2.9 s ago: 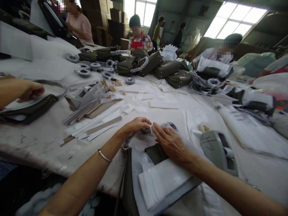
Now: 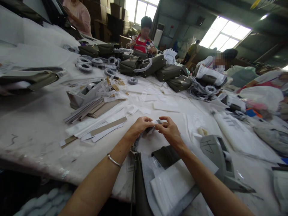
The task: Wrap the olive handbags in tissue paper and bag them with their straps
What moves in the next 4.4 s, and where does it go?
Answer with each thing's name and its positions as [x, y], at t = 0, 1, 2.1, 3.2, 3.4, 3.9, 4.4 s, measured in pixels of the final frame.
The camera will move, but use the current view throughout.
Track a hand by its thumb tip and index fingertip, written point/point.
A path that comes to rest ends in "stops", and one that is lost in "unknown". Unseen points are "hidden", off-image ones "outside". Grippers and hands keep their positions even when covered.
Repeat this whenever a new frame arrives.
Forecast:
tissue-wrapped olive handbag: [170, 179] [169, 177] [160, 157] [196, 111] [212, 110] [203, 122] [198, 115]
coiled plastic-wrapped strap: [149, 128] [146, 127] [145, 117] [178, 83] [193, 89] [196, 106] [196, 106]
small paper strip: [154, 123] hidden [150, 118] hidden hidden hidden hidden
left hand: [155, 125]/[153, 123] [152, 120]/[149, 121] [152, 118]/[146, 119] [200, 80]/[195, 76] [211, 94]/[210, 87] [163, 128]/[164, 123] [153, 127]/[155, 125]
right hand: [156, 124]/[160, 119] [153, 124]/[151, 120] [216, 204]/[200, 189] [229, 118]/[228, 120] [229, 118]/[229, 120] [217, 122]/[215, 123] [189, 108]/[190, 107]

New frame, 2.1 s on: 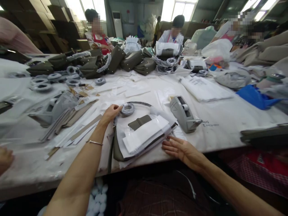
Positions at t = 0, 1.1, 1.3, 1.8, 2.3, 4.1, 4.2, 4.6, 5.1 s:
tissue-wrapped olive handbag: [143, 133] [157, 85] [172, 78] [174, 91] [166, 88] [173, 88] stops
coiled plastic-wrapped strap: [127, 109] [142, 66] [157, 67] [165, 80] stops
olive handbag with gold clasp: [145, 67] [145, 67] [145, 67] [145, 67] [145, 67] [146, 36] [148, 16] [120, 103] [128, 126]
left hand: [123, 106]/[120, 109] [144, 58]/[140, 55] [159, 65]/[157, 60] [134, 110]/[135, 106] [127, 113]/[129, 110] unknown
right hand: [170, 140]/[167, 138] [177, 79]/[178, 81] [184, 79]/[185, 80] [179, 86]/[179, 88] [153, 84]/[155, 84] [150, 22]/[155, 20] outside [113, 86]/[117, 80] [147, 130]/[137, 118]

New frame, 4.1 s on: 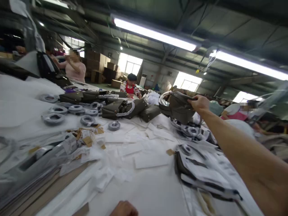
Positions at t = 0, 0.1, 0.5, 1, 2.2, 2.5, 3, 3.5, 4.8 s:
olive handbag with gold clasp: [179, 107] [189, 98] hidden outside outside outside outside stops
right hand: [187, 100]/[191, 100] [202, 92]/[206, 92] unknown

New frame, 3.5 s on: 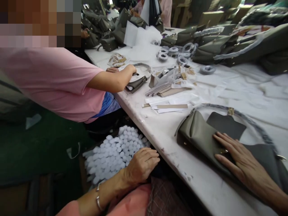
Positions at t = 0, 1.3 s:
left hand: [156, 163]/[162, 161] [216, 151]/[228, 146]

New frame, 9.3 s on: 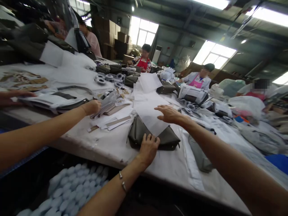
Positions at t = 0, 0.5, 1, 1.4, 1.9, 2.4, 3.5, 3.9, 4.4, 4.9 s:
olive handbag with gold clasp: [153, 136] [151, 137] [161, 148] [157, 141] stops
white tissue paper sheet: [152, 118] [154, 119] [154, 132] [154, 138] [153, 138] [155, 139] [155, 137] [153, 135] [154, 138] [154, 141]
left hand: [155, 143]/[159, 139] [154, 144]/[159, 141] [151, 154]/[160, 150] [151, 156]/[157, 151] [145, 155]/[149, 150] [139, 155]/[140, 153] [153, 148]/[151, 148] [151, 147]/[150, 150] [155, 135]/[152, 136] [152, 131]/[150, 130]
right hand: [159, 118]/[154, 109] [149, 129]/[152, 125] [177, 142]/[163, 136] [162, 160]/[159, 154] [156, 149]/[151, 142] [161, 154]/[153, 148] [159, 148]/[156, 151] [152, 137]/[153, 137] [158, 135]/[157, 134] [156, 134]/[157, 134]

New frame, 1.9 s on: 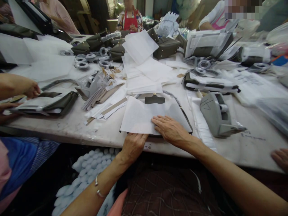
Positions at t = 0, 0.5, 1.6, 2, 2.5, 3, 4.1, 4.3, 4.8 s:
white tissue paper sheet: [152, 116] [155, 117] [155, 115] [152, 113] [154, 115] [155, 118] [156, 122] stops
left hand: [145, 136]/[149, 130] [139, 137]/[140, 134] [154, 126]/[153, 127] [152, 126]/[152, 129] [155, 112]/[153, 113] [151, 109]/[149, 108] [150, 107]/[146, 110] [150, 108]/[146, 109] [150, 109]/[145, 97]
right hand: [157, 127]/[151, 121] [163, 131]/[154, 126] [160, 126]/[158, 129] [152, 116]/[154, 115] [159, 111]/[158, 110] [157, 111]/[158, 111] [156, 109]/[162, 114] [156, 108]/[162, 107] [158, 106]/[167, 95]

